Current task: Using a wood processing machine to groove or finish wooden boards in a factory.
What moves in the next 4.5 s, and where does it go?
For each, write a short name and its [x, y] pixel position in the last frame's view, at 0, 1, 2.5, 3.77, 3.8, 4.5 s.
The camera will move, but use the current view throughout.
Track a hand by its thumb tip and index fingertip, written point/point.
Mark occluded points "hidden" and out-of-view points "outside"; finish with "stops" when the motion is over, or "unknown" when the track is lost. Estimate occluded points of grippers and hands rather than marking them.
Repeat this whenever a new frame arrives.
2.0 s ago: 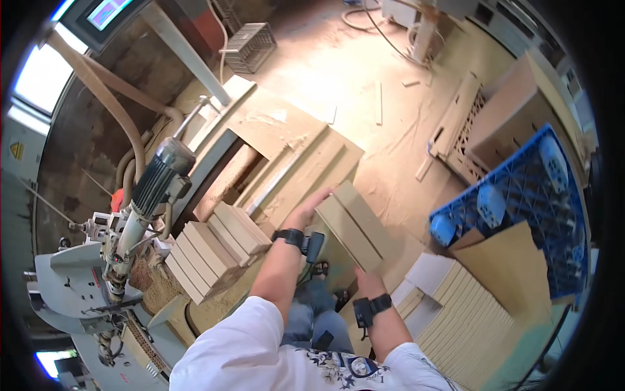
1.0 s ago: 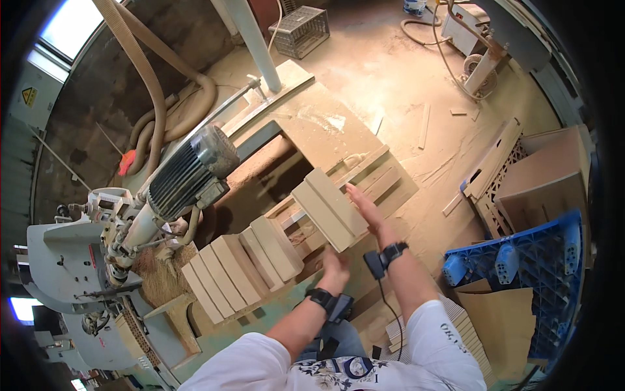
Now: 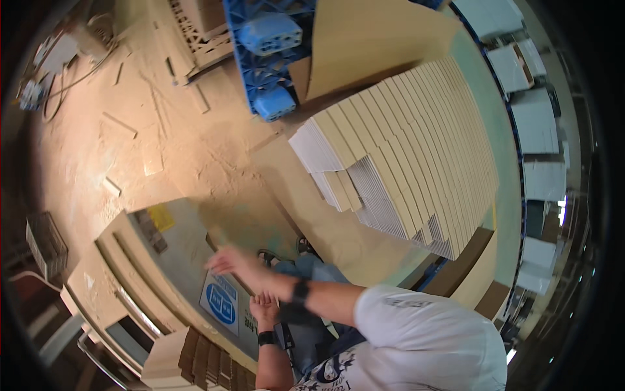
bundle of short boards: [340, 190] [336, 194] [313, 227] [134, 365] [133, 367] [147, 351]
left hand: [250, 288]/[258, 281] [308, 196]/[312, 200] [297, 230]/[294, 230] [159, 294]/[157, 273] [157, 297]/[154, 277] [200, 298]/[199, 281]
right hand: [229, 257]/[218, 258] [345, 205]/[338, 200] [317, 236]/[310, 237] [138, 284]/[155, 286] [134, 290]/[151, 291] [144, 299]/[156, 297]

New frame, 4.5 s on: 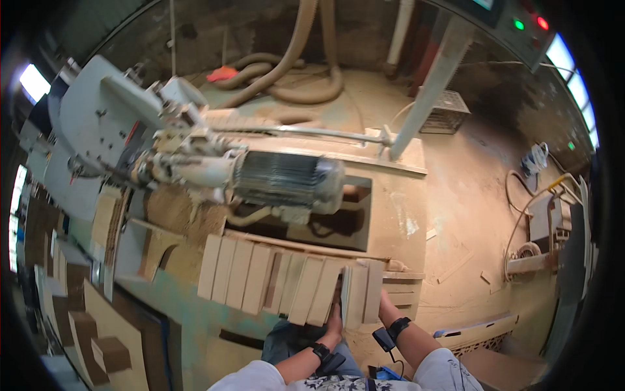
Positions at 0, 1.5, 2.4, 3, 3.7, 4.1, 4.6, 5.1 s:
bundle of short boards: [361, 293] hidden [310, 283] stops
ribbed metal block: hidden [87, 258] [101, 254] [110, 265] [118, 188] [113, 201] [119, 195] [123, 193]
stack of grooved boards: hidden [84, 232] [92, 219] [96, 215] [105, 221] [102, 235] [91, 240] [91, 242]
left hand: [334, 303]/[339, 302] [161, 364]/[167, 364] [107, 244]/[109, 239] [110, 235]/[110, 228] [125, 234]/[120, 216] [122, 251]/[117, 231] [114, 272]/[110, 252] [115, 274]/[110, 251]
right hand: [372, 279]/[362, 281] [105, 285]/[108, 285] [115, 266]/[110, 260] [121, 281]/[125, 260] [122, 194]/[130, 183] [117, 207]/[124, 199] [124, 207]/[130, 191] [129, 199]/[127, 186]

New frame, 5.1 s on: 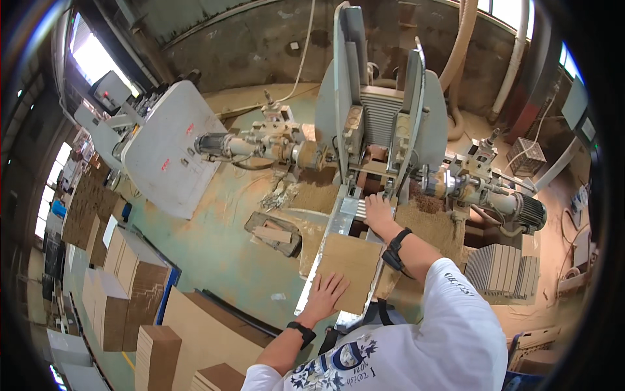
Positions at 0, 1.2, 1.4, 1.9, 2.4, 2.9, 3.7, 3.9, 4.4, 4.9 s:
stack of grooved boards: [346, 273] [346, 271] [347, 268] [350, 265] [343, 271] [329, 259] [352, 275] [366, 270] [351, 274] [266, 273]
left hand: [337, 309]/[348, 281] [347, 296]/[337, 290] [347, 288]/[353, 298] [351, 284]/[354, 286] [340, 282]/[337, 275] [336, 283]/[319, 281] [348, 292]/[345, 281] [369, 295]/[358, 283] [348, 289]/[348, 280] [233, 284]/[255, 269]
right hand: [366, 217]/[369, 201] [354, 252]/[353, 219] [356, 250]/[353, 219] [358, 244]/[353, 224] [355, 250]/[356, 225] [350, 250]/[350, 221] [350, 261]/[352, 238] [356, 257]/[360, 235] [351, 256]/[352, 232] [287, 239]/[289, 207]

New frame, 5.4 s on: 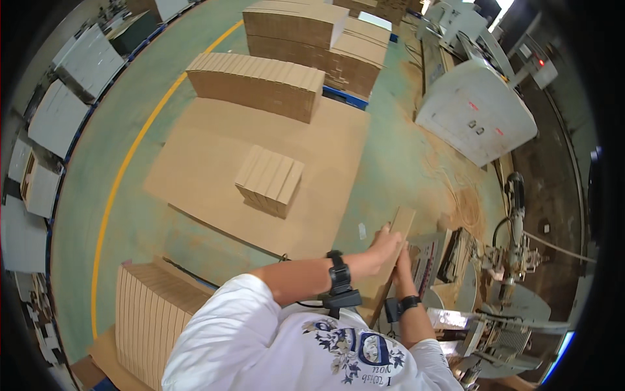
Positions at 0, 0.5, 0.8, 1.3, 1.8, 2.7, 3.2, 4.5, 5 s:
stack of grooved boards: [389, 256] [329, 196] [319, 196] [297, 195] [297, 193] [319, 183] [314, 177] [297, 195] [292, 198]
left hand: [399, 237]/[395, 225] [337, 198]/[322, 183] [322, 219]/[309, 210] [297, 223]/[292, 224] [295, 221]/[289, 223] [253, 225]/[246, 228] [229, 177]/[220, 177] [214, 193]/[217, 197] [288, 229]/[275, 225]
right hand: [406, 243]/[392, 242] [334, 207]/[322, 213] [321, 205]/[310, 210] [311, 203]/[302, 207] [308, 197]/[294, 204] [293, 195]/[303, 194] [295, 202]/[306, 192] [303, 197]/[299, 203] [296, 178]/[290, 188]

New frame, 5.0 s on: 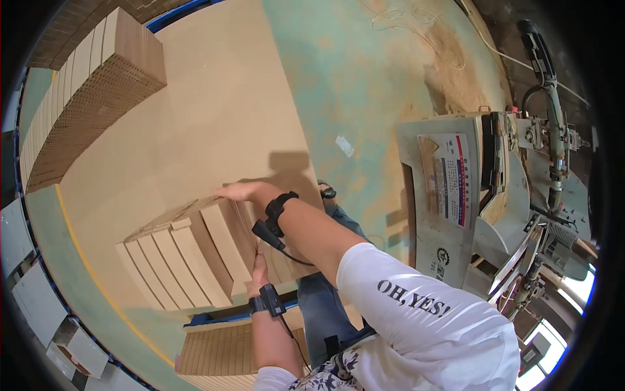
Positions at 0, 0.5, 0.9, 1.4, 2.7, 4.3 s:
stack of grooved boards: [228, 239] [227, 234] [211, 241] stops
left hand: [258, 245]/[241, 245] [236, 265]/[249, 258] [265, 309]/[259, 307] [328, 276]/[314, 269] outside/[271, 5] outside
right hand: [209, 190]/[216, 198] [239, 188]/[242, 177] [411, 259]/[400, 253] [538, 242]/[533, 229] outside unknown

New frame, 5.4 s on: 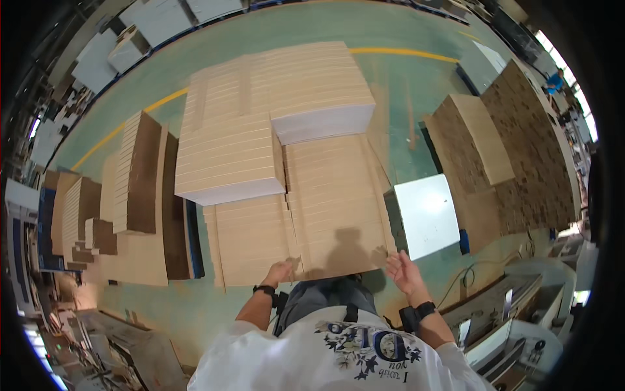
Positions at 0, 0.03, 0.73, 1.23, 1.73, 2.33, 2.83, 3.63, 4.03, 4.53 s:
bundle of long boards: [230, 179] [230, 179] [230, 179] [232, 182] [228, 182] [229, 186] [230, 200] [321, 235] [345, 235] [349, 222]
left hand: [291, 263]/[292, 270] [287, 267]/[288, 274] [280, 273]/[287, 274] [273, 248]/[276, 250] [262, 200]/[270, 194] [263, 202]/[269, 197] [268, 208]/[271, 202] [366, 248]/[365, 243] [389, 239]/[389, 236] [382, 228]/[371, 231]
right hand: [403, 253]/[394, 254] [398, 250]/[389, 252] [290, 171]/[289, 180] [288, 163]/[279, 169] [287, 171]/[282, 176] [284, 158]/[279, 168] [277, 181]/[276, 189] [366, 215]/[357, 217] [389, 206]/[386, 215] [408, 227]/[399, 229]

